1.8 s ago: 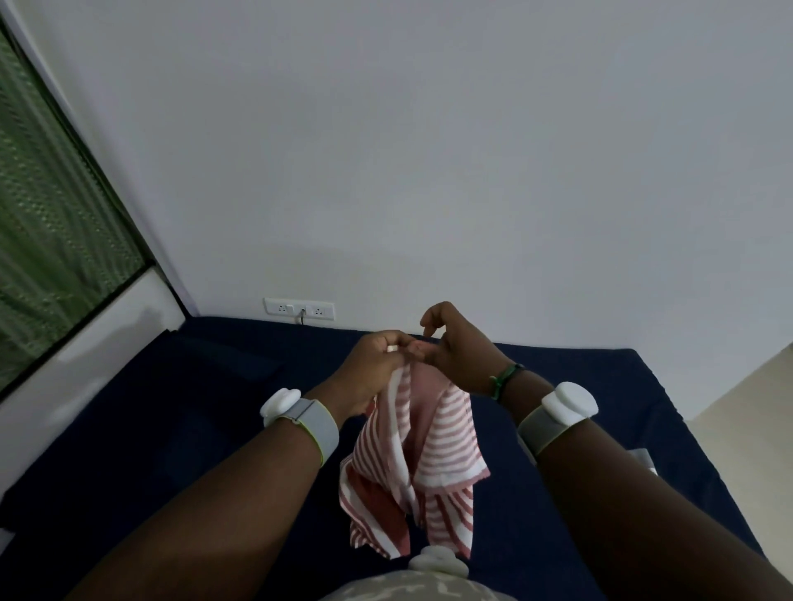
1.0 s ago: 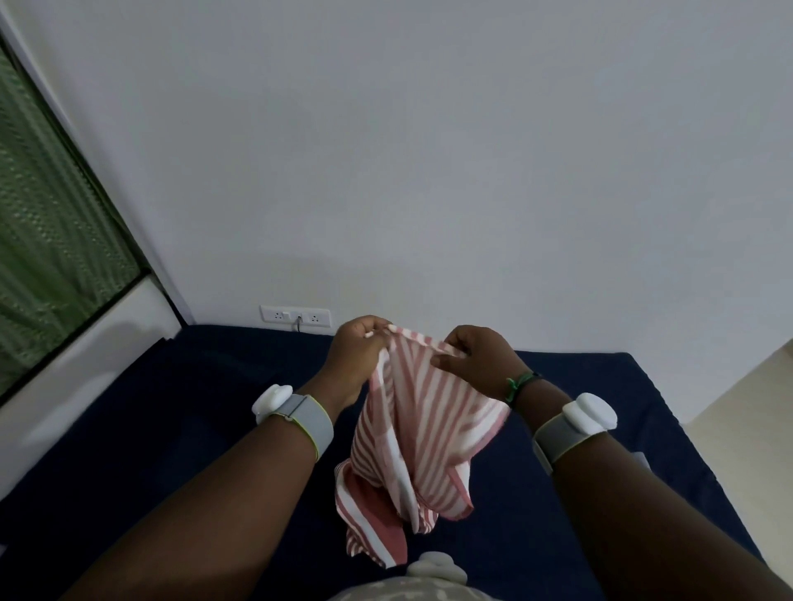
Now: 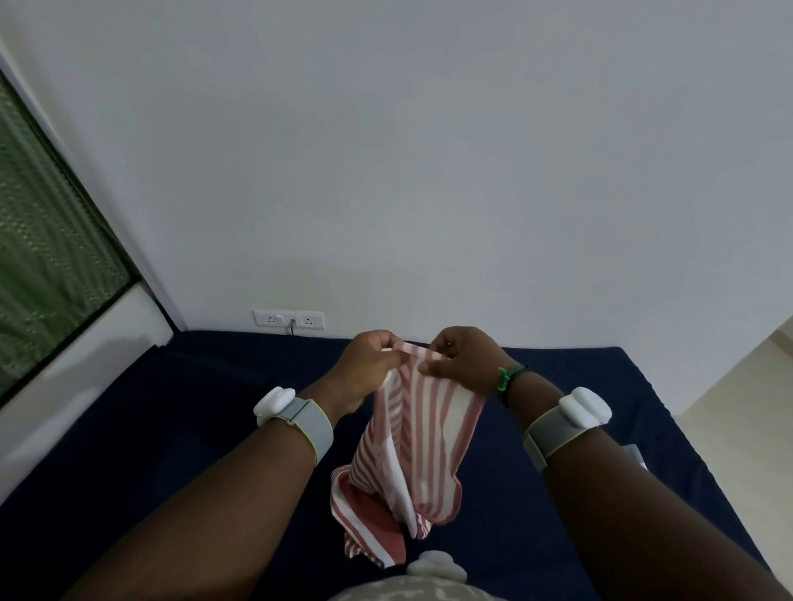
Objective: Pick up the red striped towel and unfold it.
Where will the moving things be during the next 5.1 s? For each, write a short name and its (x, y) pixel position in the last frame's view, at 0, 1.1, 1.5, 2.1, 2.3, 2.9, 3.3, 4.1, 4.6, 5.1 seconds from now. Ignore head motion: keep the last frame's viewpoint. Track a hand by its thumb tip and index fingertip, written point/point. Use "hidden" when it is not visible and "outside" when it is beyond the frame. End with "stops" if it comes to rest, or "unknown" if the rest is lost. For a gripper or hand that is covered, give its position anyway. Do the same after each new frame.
red and white striped towel: (409, 449) (399, 458) (396, 456) (401, 432) (397, 449) (391, 455) (391, 462) (371, 434) (352, 406) (345, 409)
left hand: (407, 353)/(407, 357) (413, 362)/(408, 344) (393, 336)/(394, 335) (400, 286)/(398, 287) (405, 305)/(404, 308) (394, 311)/(395, 316) (384, 307)/(385, 312) (352, 259)/(360, 261) (308, 211)/(324, 212) (302, 214)/(315, 221)
right hand: (421, 363)/(432, 361) (422, 345)/(420, 362) (436, 325)/(430, 348) (433, 290)/(430, 301) (417, 301)/(414, 309) (402, 316)/(397, 315) (390, 325)/(378, 322) (374, 314)/(370, 319) (390, 307)/(385, 310) (366, 332)/(366, 332)

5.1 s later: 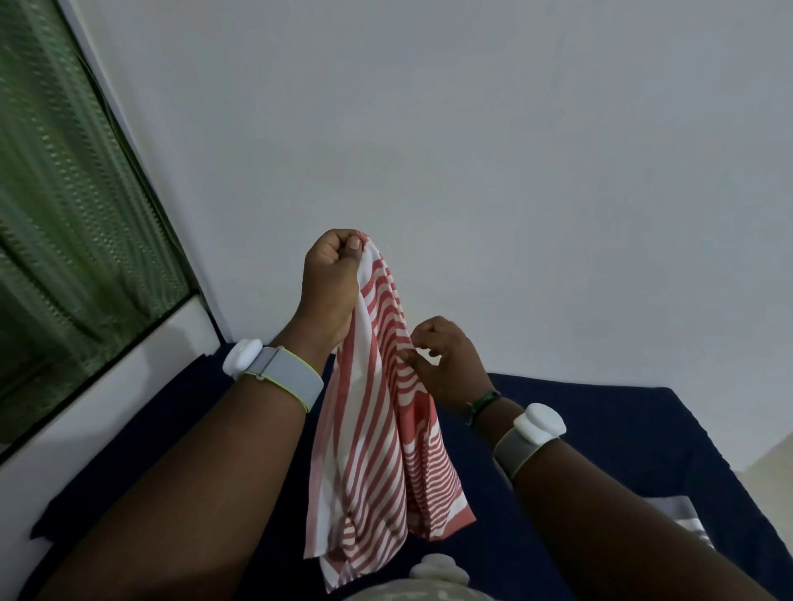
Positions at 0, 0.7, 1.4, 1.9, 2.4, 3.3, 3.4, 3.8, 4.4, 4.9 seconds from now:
red and white striped towel: (382, 421) (382, 425) (371, 408) (380, 409) (399, 450) (411, 460) (412, 463) (408, 457) (402, 433) (417, 465)
left hand: (355, 237)/(365, 243) (360, 241)/(369, 241) (334, 202)/(346, 201) (314, 216)/(327, 215) (327, 300)/(326, 302) (437, 367)/(443, 342) (434, 374)/(442, 360) (421, 350)/(425, 355) (391, 328)/(395, 317) (427, 361)/(428, 365)
right hand: (405, 349)/(405, 350) (415, 328)/(408, 327) (395, 365)/(399, 377) (443, 369)/(436, 376) (451, 369)/(447, 395) (443, 367)/(434, 376) (441, 362)/(434, 372) (445, 369)/(443, 379) (459, 374)/(447, 378) (446, 361)/(439, 371)

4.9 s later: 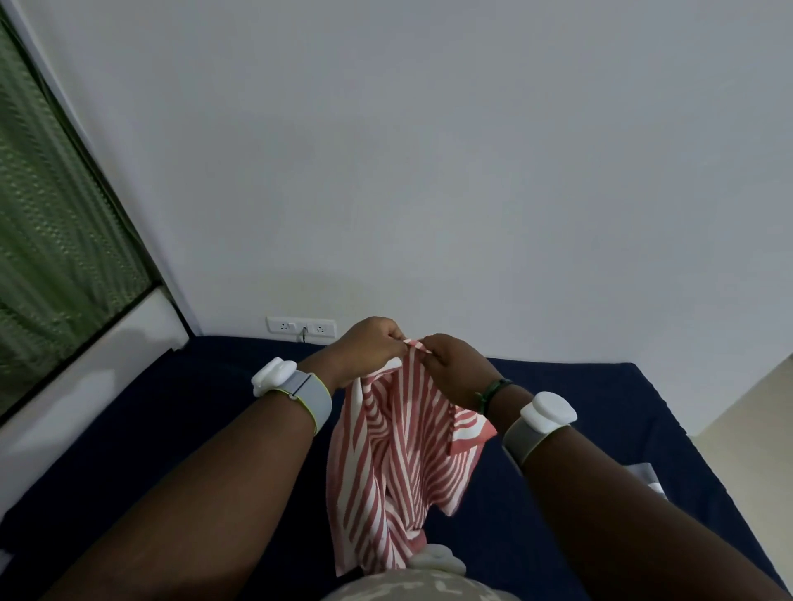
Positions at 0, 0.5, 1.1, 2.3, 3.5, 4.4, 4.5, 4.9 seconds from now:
red and white striped towel: (396, 452) (384, 437) (397, 442) (395, 428) (426, 431) (421, 452) stops
left hand: (404, 348)/(405, 352) (389, 328)/(394, 322) (409, 332)/(413, 335) (385, 325)/(385, 331) (363, 266)/(361, 271) (414, 314)/(411, 316) (420, 314)/(417, 317) (424, 317)/(423, 322)
right hand: (423, 347)/(416, 357) (445, 367)/(439, 378) (450, 360)/(438, 362) (492, 354)/(492, 362) (506, 290)/(507, 309) (453, 326)/(450, 328) (447, 322)/(445, 325) (430, 321)/(431, 323)

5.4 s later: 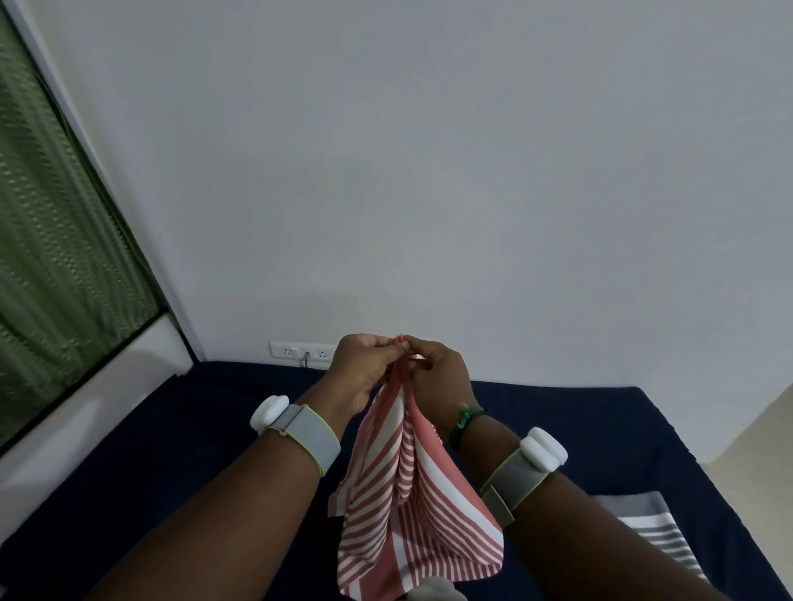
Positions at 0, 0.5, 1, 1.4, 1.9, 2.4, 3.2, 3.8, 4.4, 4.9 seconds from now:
red and white striped towel: (409, 489) (392, 497) (373, 455) (333, 418) (348, 400) (354, 396) (392, 385) (401, 385) (393, 387) (406, 379)
left hand: (408, 346)/(404, 348) (363, 346)/(371, 348) (329, 302)/(351, 296) (286, 255)/(306, 244) (266, 271)/(280, 255) (264, 267)/(278, 250) (268, 264)/(281, 250) (290, 270)/(304, 270) (287, 275)/(296, 269) (294, 269)/(304, 265)
right hand: (412, 359)/(398, 344) (377, 389)/(366, 351) (387, 377)/(389, 361) (409, 403)/(404, 402) (458, 369)/(461, 364) (466, 362)/(477, 366) (487, 287)/(481, 287) (507, 287)/(504, 288) (503, 294)/(516, 300) (499, 283)/(513, 282)

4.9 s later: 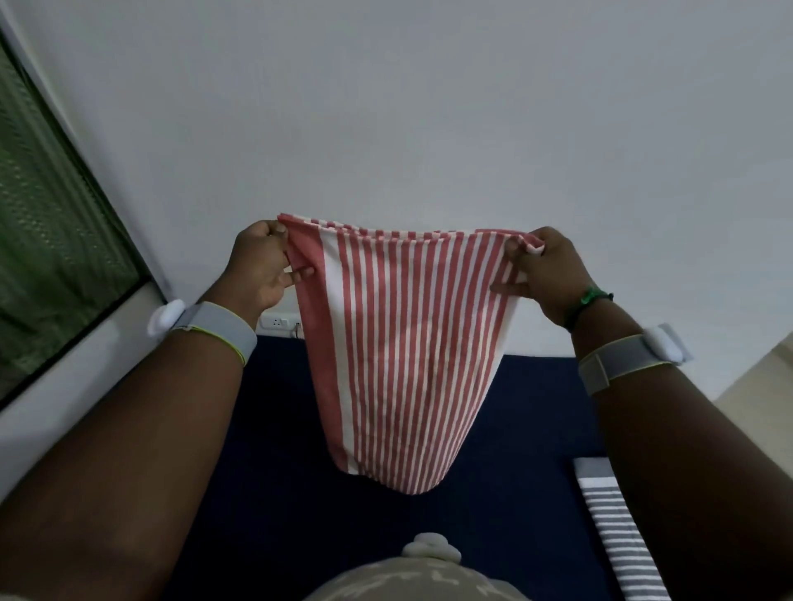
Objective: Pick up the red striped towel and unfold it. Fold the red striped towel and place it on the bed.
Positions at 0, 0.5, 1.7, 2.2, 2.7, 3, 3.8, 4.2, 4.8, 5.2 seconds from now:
red and white striped towel: (403, 347) (396, 353) (400, 367) (412, 365) (397, 349) (396, 347) (404, 329) (401, 255) (420, 374) (414, 456)
left hand: (285, 232)/(296, 228) (287, 241)/(299, 241) (285, 240)/(298, 241) (288, 241)/(301, 243) (301, 249)/(307, 245) (295, 242)/(304, 235) (328, 217)/(328, 211) (334, 168)/(339, 163) (328, 407)/(336, 398) (330, 546)/(337, 541)
right hand: (500, 248)/(515, 248) (504, 260)/(498, 264) (502, 262)/(497, 268) (511, 255)/(505, 261) (515, 256)/(510, 260) (503, 259)/(499, 267) (486, 264)/(504, 232) (490, 211)/(501, 189) (510, 395)/(504, 405) (510, 533)/(506, 542)

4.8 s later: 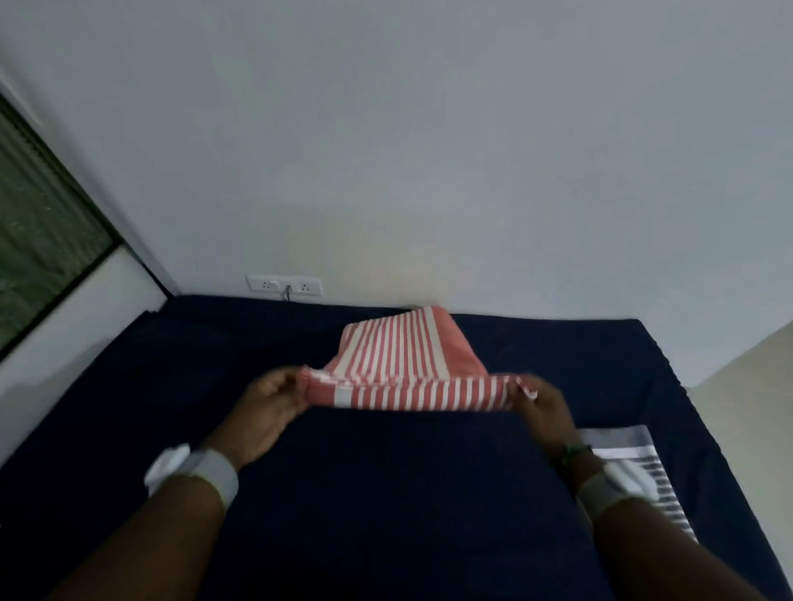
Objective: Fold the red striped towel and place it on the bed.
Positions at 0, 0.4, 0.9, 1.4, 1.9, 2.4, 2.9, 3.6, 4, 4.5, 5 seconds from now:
red and white striped towel: (406, 362) (403, 440) (407, 472) (410, 470) (405, 461) (404, 452) stops
left hand: (303, 399)/(312, 387) (312, 535)/(320, 529) (309, 594)/(323, 592) (321, 596)/outside (325, 568)/(332, 570) (337, 513)/(337, 509) (342, 543)/(341, 546) (337, 518)/(341, 521) (340, 511)/(344, 513) (397, 539)/(397, 514) (367, 579)/(358, 526)
right hand: (509, 388)/(502, 396) (503, 522)/(498, 531) (498, 572)/(501, 590) (490, 594)/outside (489, 571)/(487, 573) (476, 517)/(478, 522) (478, 554)/(482, 555) (479, 521)/(482, 538) (478, 520)/(482, 533) (398, 540)/(405, 513) (445, 585)/(460, 527)

